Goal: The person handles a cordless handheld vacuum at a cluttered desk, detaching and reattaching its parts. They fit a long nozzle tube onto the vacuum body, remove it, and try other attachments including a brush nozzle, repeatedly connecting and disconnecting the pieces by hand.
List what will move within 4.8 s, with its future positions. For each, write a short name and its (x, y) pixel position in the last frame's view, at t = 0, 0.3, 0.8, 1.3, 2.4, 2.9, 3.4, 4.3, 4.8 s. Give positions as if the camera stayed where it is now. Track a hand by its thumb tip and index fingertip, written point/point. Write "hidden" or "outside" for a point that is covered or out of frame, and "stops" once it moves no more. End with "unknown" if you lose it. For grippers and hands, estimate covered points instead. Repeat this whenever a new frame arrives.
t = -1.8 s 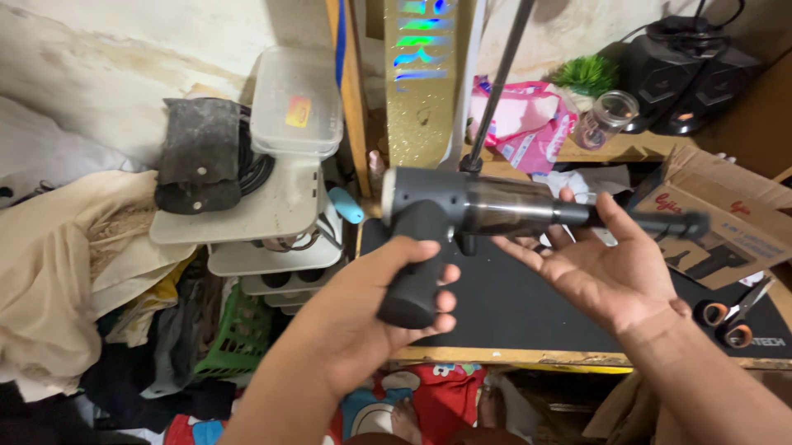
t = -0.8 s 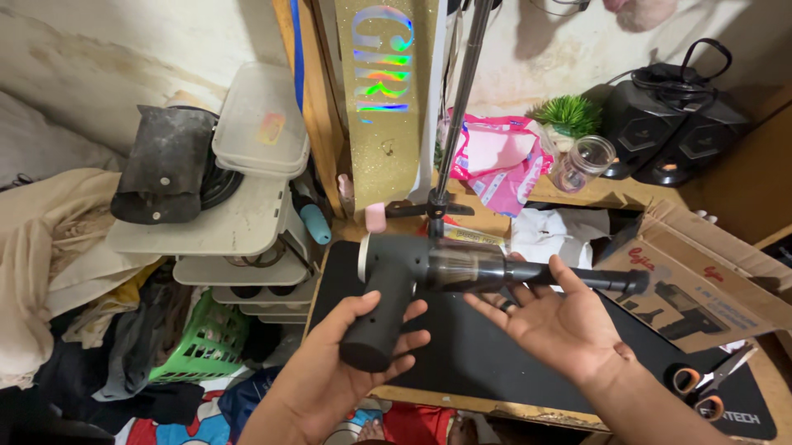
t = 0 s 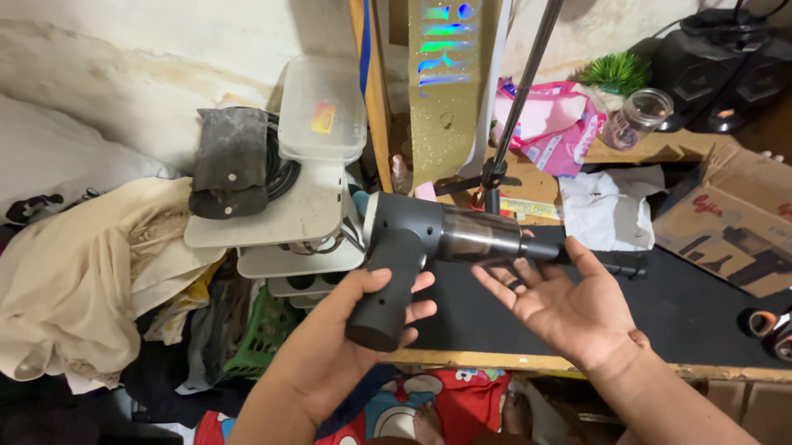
black handheld vacuum body: (415, 232) (389, 243) (405, 221) (481, 220) (636, 211) (621, 213) (575, 224) (547, 258) (560, 282)
long black nozzle tube with brush tip: (582, 257) (602, 244) (432, 271) (376, 230) (452, 205) (425, 202) (378, 228) (348, 230) (399, 216)
left hand: (376, 276)/(413, 275) (340, 282)/(390, 278) (377, 264)/(386, 264) (526, 292)/(456, 224) (386, 215)/(396, 234) (369, 184)/(379, 183) (331, 211)/(342, 208) (261, 209)/(300, 207) (319, 160)/(354, 180)
right hand: (568, 234)/(518, 236) (568, 223)/(526, 223) (525, 245)/(466, 282) (524, 203)/(469, 218) (664, 221)/(591, 239) (684, 193)/(577, 220) (679, 203)/(545, 235) (611, 236)/(529, 273) (610, 270)/(543, 304)

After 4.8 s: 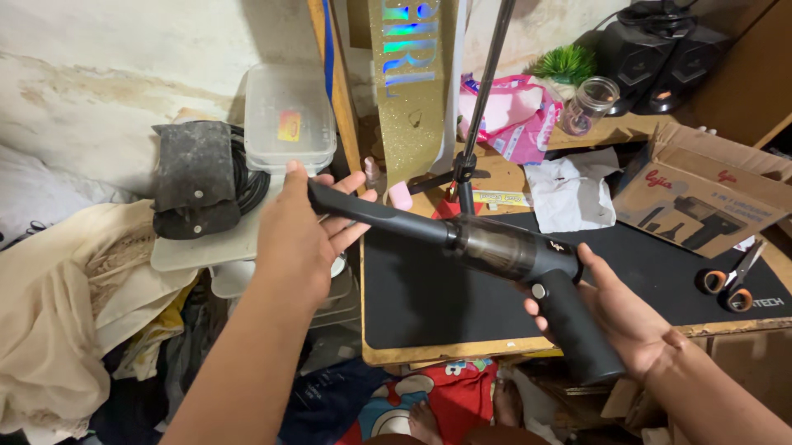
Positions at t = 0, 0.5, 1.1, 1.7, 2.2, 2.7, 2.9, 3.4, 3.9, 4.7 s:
black handheld vacuum body: (538, 262) (562, 241) (576, 280) (567, 294) (566, 244) (605, 223) (612, 226) (596, 240) (580, 241) (566, 251)
long black nozzle tube with brush tip: (377, 215) (402, 178) (467, 163) (454, 176) (413, 163) (427, 165) (429, 168) (437, 201) (426, 151) (415, 223)
left hand: (292, 165)/(329, 183) (335, 107)/(370, 138) (414, 80)/(459, 110) (439, 47)/(443, 98) (291, 65)/(373, 75) (281, 118)/(359, 138) (282, 122)/(360, 140) (337, 197)/(374, 201) (562, 289)/(549, 302) (587, 301)/(572, 311)
right hand: (581, 247)/(523, 287) (590, 232)/(536, 266) (572, 283)/(569, 321) (560, 296)/(560, 329) (573, 248)/(544, 287) (614, 230)/(593, 243) (619, 238)/(601, 247) (600, 248)/(603, 264) (591, 236)/(545, 270) (600, 276)/(570, 296)

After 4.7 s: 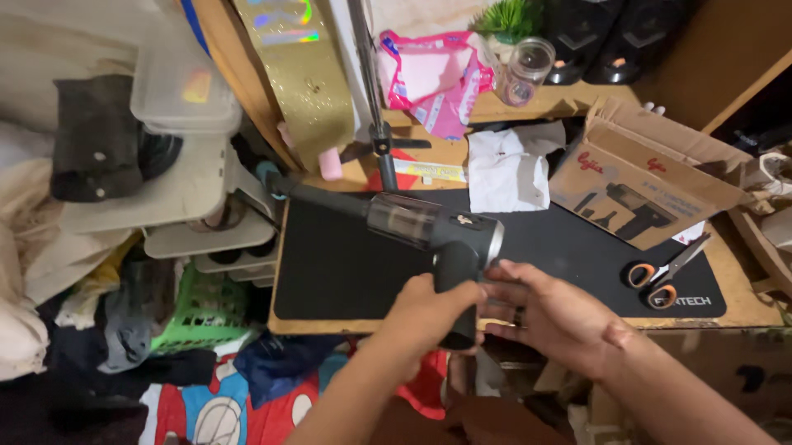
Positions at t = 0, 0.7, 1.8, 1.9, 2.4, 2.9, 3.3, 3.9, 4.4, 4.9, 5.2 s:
black handheld vacuum body: (454, 239) (455, 240) (461, 235) (461, 235) (461, 235) (461, 235) (461, 235) (461, 235) (460, 234) (465, 228) (480, 221)
long black nozzle tube with brush tip: (319, 197) (347, 221) hidden hidden (348, 240) (348, 240) (348, 240) (348, 240) (350, 259) (348, 244) (386, 204)
left hand: (479, 290)/(473, 297) (467, 275)/(462, 287) (349, 211)/(367, 204) (317, 201)/(341, 188) (167, 202)/(227, 172) (91, 201)/(173, 165) (208, 188)/(263, 186) (331, 260)/(322, 232) (327, 289)/(321, 266) (328, 272)/(318, 260) (369, 221)/(354, 200)
right hand: (507, 263)/(482, 280) (611, 304)/(587, 314) (604, 228)/(565, 223) (603, 207)/(560, 199) (583, 170)/(536, 144) (573, 181)/(488, 127) (552, 234)/(499, 202) (549, 293)/(514, 272) (562, 305)/(525, 286) (535, 297)/(505, 295) (500, 232)/(490, 235)

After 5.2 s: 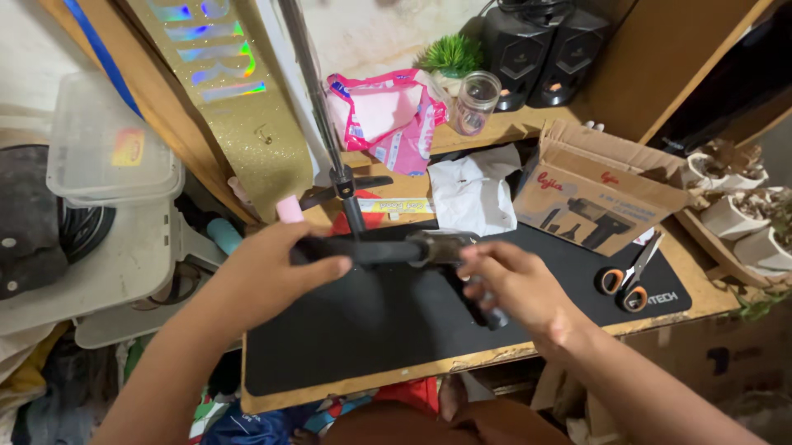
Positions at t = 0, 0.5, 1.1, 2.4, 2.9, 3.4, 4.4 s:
black handheld vacuum body: (455, 251) (493, 255) (477, 326) (331, 348) (352, 345) (372, 339) (351, 339)
long black nozzle tube with brush tip: (359, 251) (527, 158) (477, 240) (306, 274) (321, 283) (328, 297) (335, 284)
left hand: (340, 268)/(319, 246) (512, 180)/(492, 173) (479, 292)/(463, 269) (352, 292)/(351, 286) (370, 310)/(366, 311) (363, 318)/(346, 282) (366, 331)/(358, 278)
right hand: (475, 258)/(464, 261) (491, 187)/(483, 165) (469, 255)/(448, 256) (311, 274)/(316, 260) (327, 293)/(322, 282) (344, 316)/(330, 301) (353, 322)/(361, 297)

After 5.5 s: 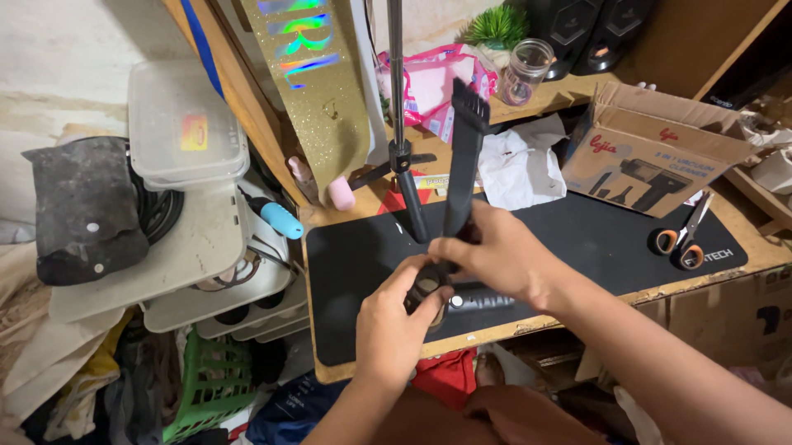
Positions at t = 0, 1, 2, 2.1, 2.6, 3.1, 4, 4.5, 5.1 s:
black handheld vacuum body: (439, 303) (425, 279) (346, 284) (346, 273) (368, 256) stops
long black nozzle tube with brush tip: (464, 161) (499, 195) (497, 240) (513, 224) (480, 236) (508, 202) (547, 198) (533, 211) (383, 256)
left hand: (449, 288)/(432, 261) (440, 277)/(399, 235) (355, 275)/(348, 222) (364, 280)/(356, 223) (354, 191)/(387, 204) (438, 197)/(428, 170) (551, 237)/(529, 246) (501, 268)/(496, 276) (312, 228)/(317, 225)
right hand: (436, 242)/(443, 238) (606, 168)/(584, 205) (560, 244)/(526, 244) (567, 238)/(511, 214) (555, 222)/(517, 236) (593, 159)/(519, 178) (532, 190)/(476, 225) (535, 173)/(502, 211) (454, 256)/(447, 273)

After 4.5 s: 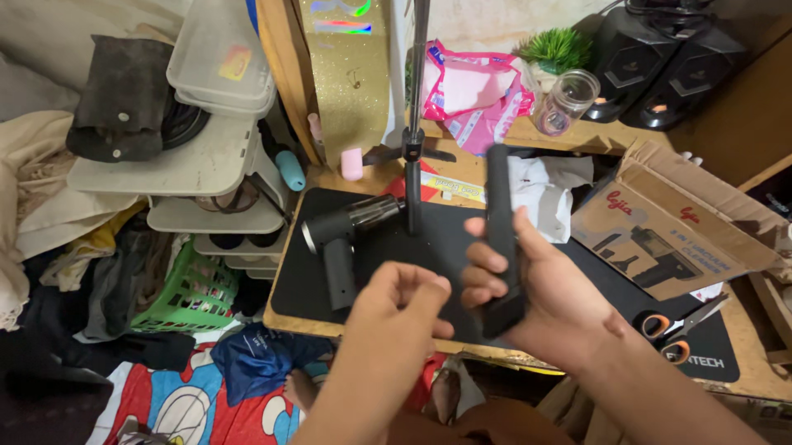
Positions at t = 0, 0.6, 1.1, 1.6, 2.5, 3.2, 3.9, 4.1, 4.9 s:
long black nozzle tube with brush tip: (500, 241) (333, 228) (393, 212) (437, 206) (388, 194) (489, 204) (350, 204) (337, 206) (439, 222)
left hand: (443, 283)/(441, 289) (271, 178)/(284, 178) (299, 204)/(327, 228) (369, 248)/(398, 275) (315, 103)/(330, 124) (443, 259)/(448, 270) (287, 130)/(298, 149) (291, 114)/(300, 138) (401, 250)/(414, 206)
right hand: (517, 205)/(470, 230) (400, 253)/(392, 268) (535, 183)/(468, 191) (585, 154)/(479, 132) (520, 210)/(446, 214) (591, 123)/(520, 127) (439, 230)/(407, 217) (411, 248)/(384, 225) (468, 217)/(423, 200)

